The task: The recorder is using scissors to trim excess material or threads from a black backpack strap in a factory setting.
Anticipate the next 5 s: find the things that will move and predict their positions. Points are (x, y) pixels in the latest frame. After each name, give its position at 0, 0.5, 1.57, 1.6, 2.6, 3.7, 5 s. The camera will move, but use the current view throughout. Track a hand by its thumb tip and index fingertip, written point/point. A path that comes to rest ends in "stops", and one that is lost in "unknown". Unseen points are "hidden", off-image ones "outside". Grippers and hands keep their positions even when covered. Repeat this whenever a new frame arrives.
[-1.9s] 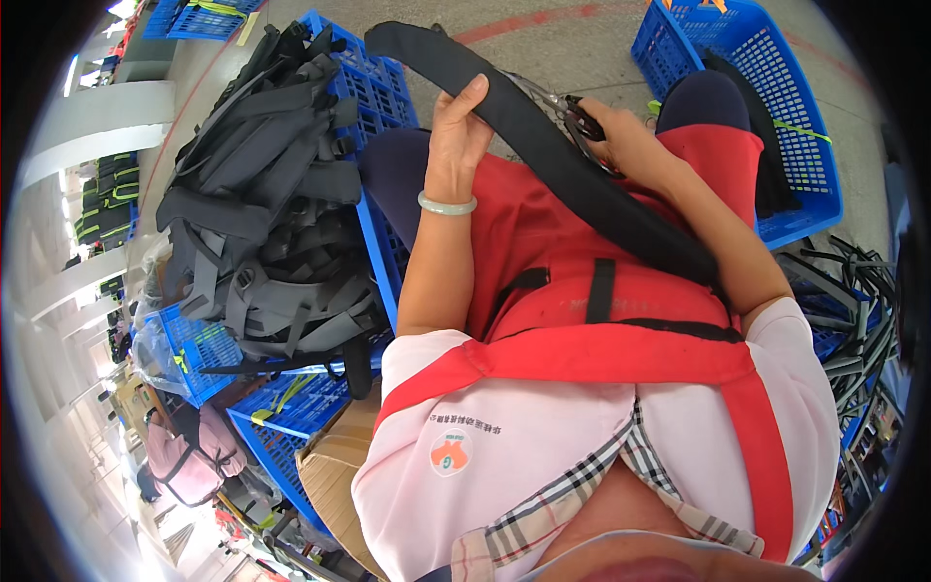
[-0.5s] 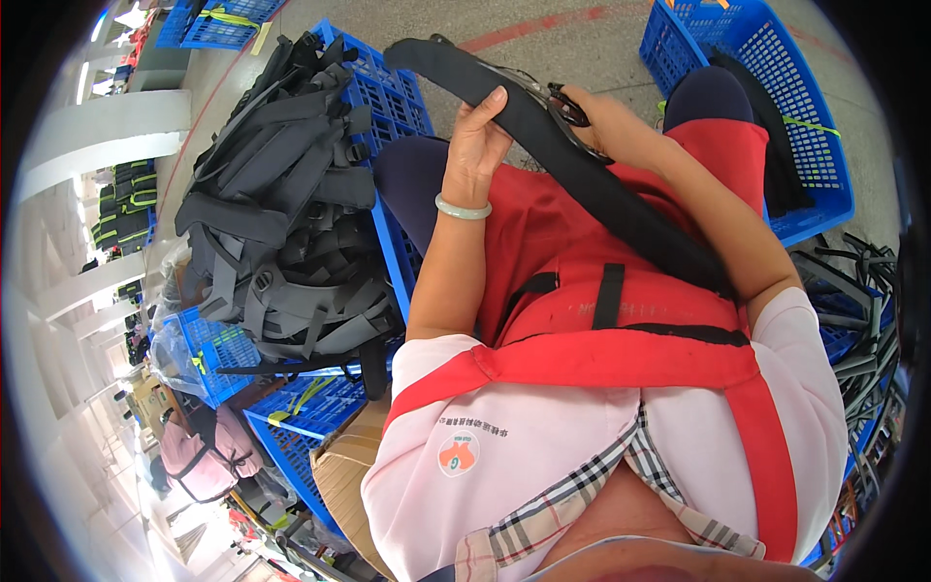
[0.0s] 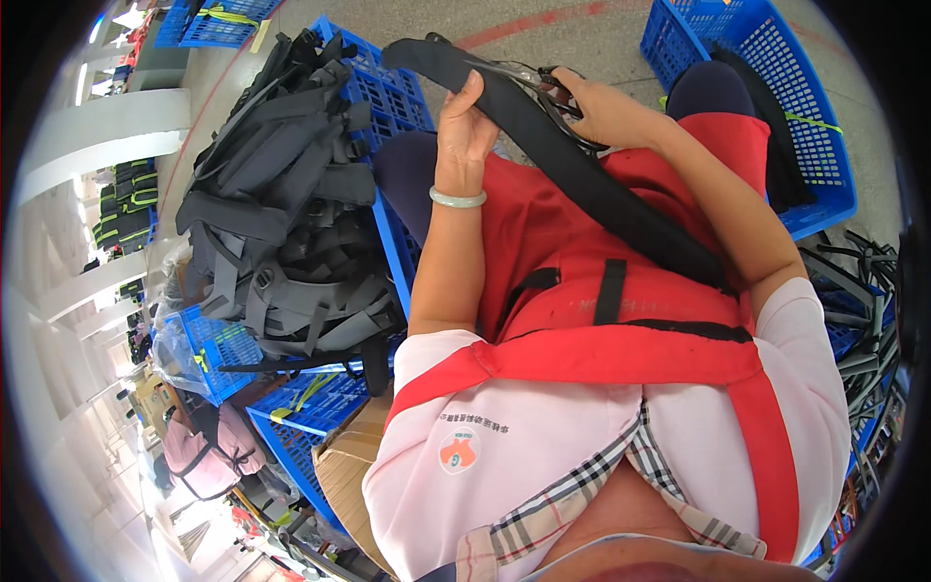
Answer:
black-handled metal scissors: (547, 89) (586, 109) (754, 101) (749, 91) (580, 81) (576, 149) (571, 68)
black padded backpack strap: (556, 154) (549, 152) (777, 115) (777, 115) hidden hidden hidden
black padded backpack strap: hidden hidden hidden hidden (230, 224) (380, 119) (372, 66)
left hand: (471, 73)/(476, 62) (460, 74)/(465, 64) (553, 99)/(560, 102) (554, 102)/(561, 105) (241, 215)/(236, 240) (407, 115)/(395, 105) (395, 68)/(389, 51)
right hand: (559, 115)/(553, 85) (557, 120)/(562, 115) (743, 102)/(740, 107) (734, 88)/(731, 94) (574, 90)/(579, 97) (574, 179)/(586, 156) (555, 104)/(563, 90)

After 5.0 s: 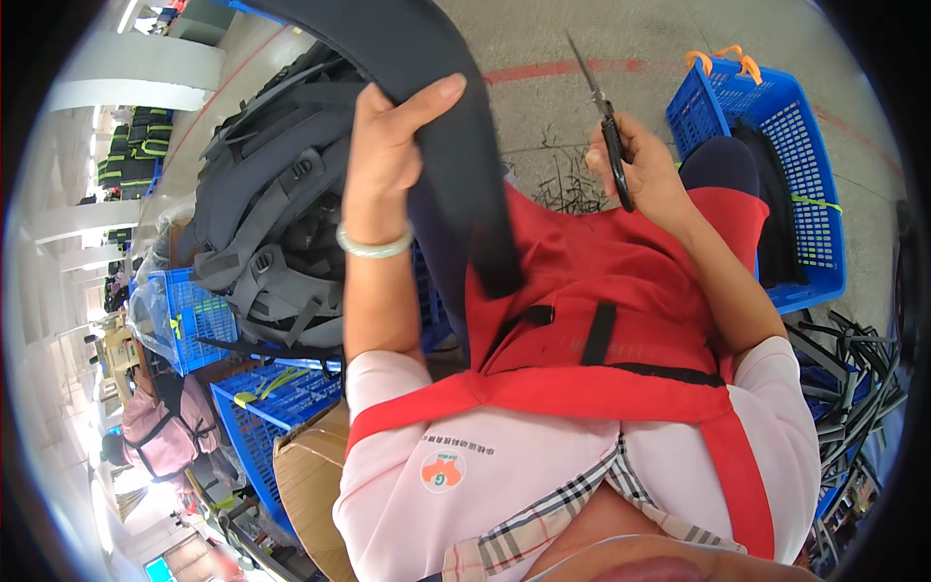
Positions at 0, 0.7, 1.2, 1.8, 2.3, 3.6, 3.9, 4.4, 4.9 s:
black-handled metal scissors: (608, 124) (611, 139) (591, 197) (572, 198) (609, 191) (675, 214) (684, 206) (696, 194) (697, 177)
black padded backpack strap: (436, 80) (529, 252) (512, 247) (519, 248) (529, 253) (557, 278) (564, 279) (565, 291) (567, 293)
left hand: (458, 87)/(455, 69) (565, 184)/(565, 174) (518, 147)/(521, 143) (513, 142)/(514, 141) (543, 151)/(544, 143) (610, 201)/(611, 193) (622, 210)/(621, 202) (637, 227)/(644, 210) (647, 240)/(658, 215)
right hand: (587, 155)/(595, 143) (575, 152)/(580, 153) (574, 254)/(601, 204) (556, 244)/(574, 213) (590, 233)/(612, 203) (665, 255)/(685, 224) (680, 245)/(697, 210) (699, 236)/(707, 186) (718, 218)/(711, 164)

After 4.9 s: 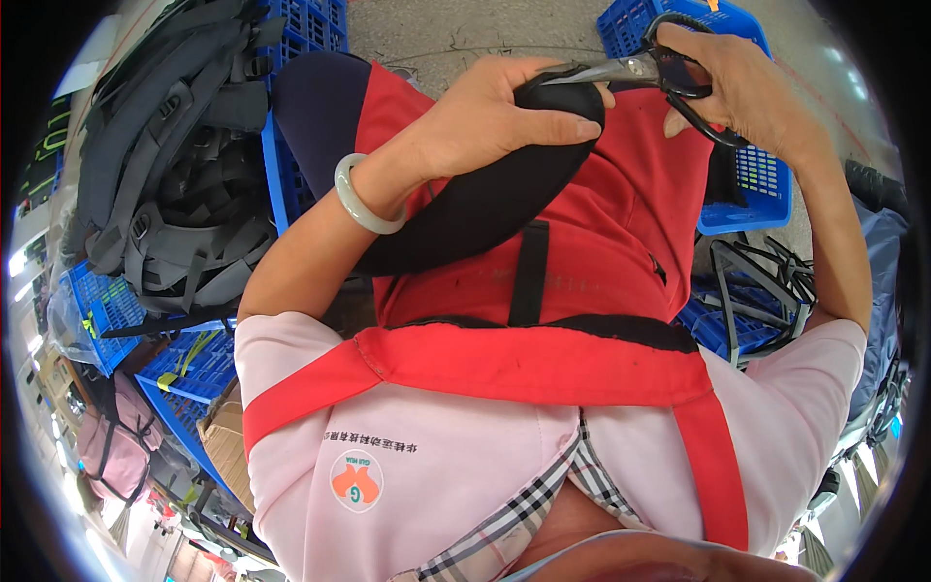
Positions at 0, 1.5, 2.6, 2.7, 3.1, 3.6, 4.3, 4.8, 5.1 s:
black-handled metal scissors: (655, 70) (587, 62) (562, 131) (558, 126) (549, 121) (536, 112) (526, 102) (530, 104) (527, 97)
black padded backpack strap: (483, 201) (381, 7) (383, 15) (382, 16) (395, 23) (382, 25) (386, 27) (398, 43) (402, 35)
left hand: (591, 133)/(604, 105) (496, 59)/(487, 34) (479, 89)/(467, 62) (482, 90)/(471, 66) (466, 80)/(455, 53) (472, 90)/(457, 61) (452, 78)/(444, 53) (433, 76)/(432, 51) (445, 70)/(438, 49)
right hand: (678, 119)/(675, 57) (526, 90)/(533, 71) (552, 190)/(578, 155) (545, 177)/(578, 142) (534, 174)/(558, 126) (526, 166)/(548, 124) (523, 159)/(537, 103) (537, 139)/(546, 114) (533, 136)/(540, 96)

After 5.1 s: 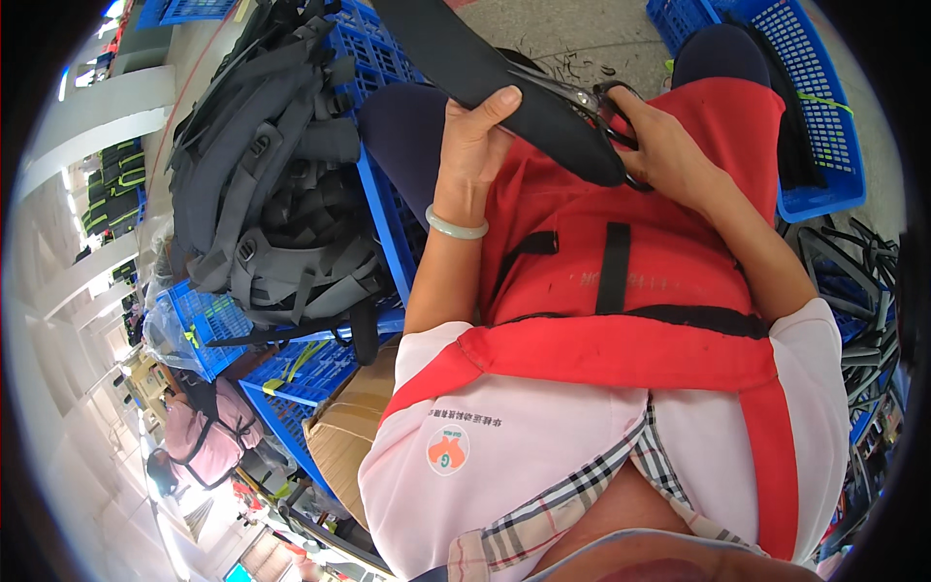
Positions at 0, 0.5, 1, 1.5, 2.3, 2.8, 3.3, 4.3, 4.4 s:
black padded backpack strap: (468, 65) (470, 67) (488, 75) (481, 76) (491, 71) (505, 77) (526, 127) (546, 119) (546, 117)
left hand: (515, 94)/(504, 74) (536, 109)/(520, 83) (516, 89)/(506, 72) (528, 97)/(509, 79) (532, 88)/(519, 70) (540, 89)/(528, 68) (485, 76)/(490, 57) (511, 89)/(509, 71) (515, 94)/(514, 74)
right hand: (609, 143)/(608, 104) (610, 150)/(611, 110) (611, 166)/(612, 93) (618, 165)/(612, 101) (608, 136)/(616, 98) (602, 136)/(613, 109) (605, 137)/(621, 110) (618, 142)/(622, 99) (614, 145)/(614, 100)

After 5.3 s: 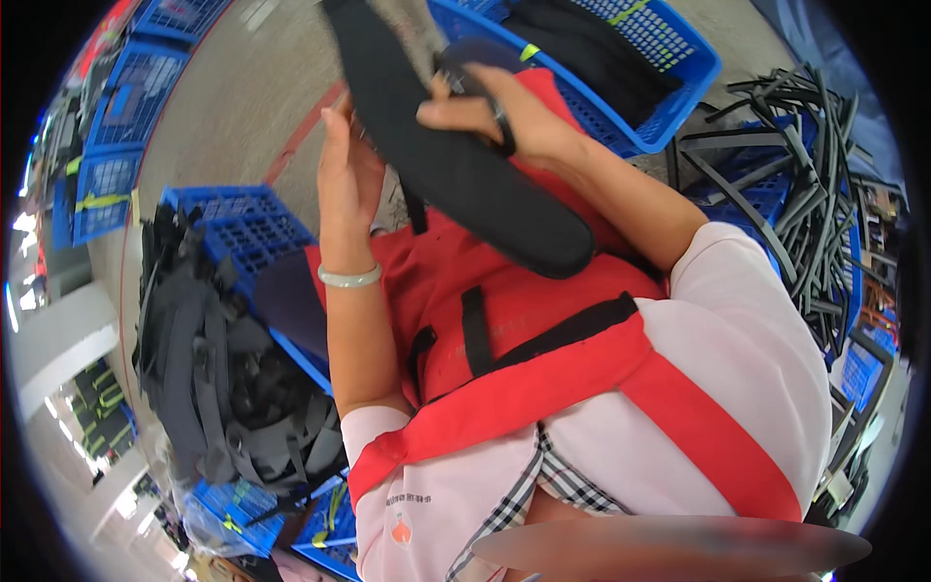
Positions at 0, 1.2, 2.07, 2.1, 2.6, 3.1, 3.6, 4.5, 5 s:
black-handled metal scissors: (473, 96) (434, 36) (397, 107) (406, 98) (318, 232) (391, 216) (383, 216) (413, 206) (394, 219)
black padded backpack strap: hidden hidden (166, 298) (168, 285) (239, 274) (276, 263) (273, 263) (304, 253) (296, 255)
left hand: (341, 104)/(367, 83) (255, 257)/(250, 246) (132, 341)/(125, 340) (133, 339)/(125, 336) (209, 261)/(207, 238) (257, 259)/(253, 245) (277, 263)/(263, 251) (327, 251)/(312, 241) (331, 250)/(315, 238)
right hand: (425, 112)/(442, 111) (446, 48)/(442, 32) (419, 99)/(403, 86) (423, 97)/(408, 83) (328, 278)/(334, 261) (397, 256)/(398, 228) (405, 267)/(388, 205) (427, 259)/(424, 210) (414, 273)/(404, 207)

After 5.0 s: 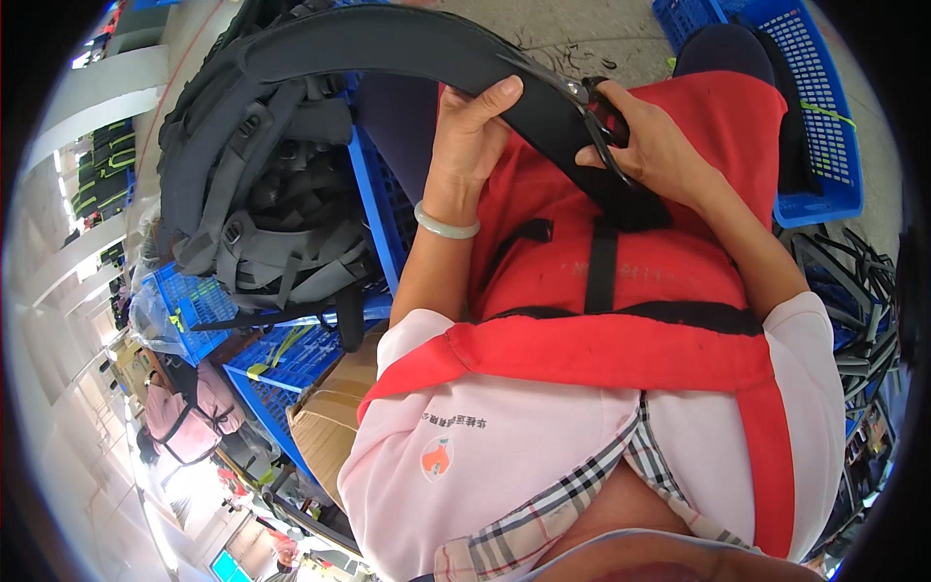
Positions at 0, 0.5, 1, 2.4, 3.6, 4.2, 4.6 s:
black-handled metal scissors: (585, 102) (589, 104) (589, 86) (603, 57) (606, 44) (609, 56) (609, 59)
black padded backpack strap: (473, 61) (463, 58) (461, 45) (437, 19) outside (445, 5) (447, 7)
left hand: (517, 81)/(506, 60) (524, 82)/(511, 59) (494, 57)/(475, 33) (495, 42)/(470, 6) (451, 4)/outside (440, 5)/outside (442, 7)/outside
right hand: (576, 162)/(595, 99) (574, 147)/(595, 103) (570, 136)/(592, 85) (588, 109)/(604, 60) (599, 111)/(615, 49) (599, 121)/(610, 54) (598, 124)/(613, 58)

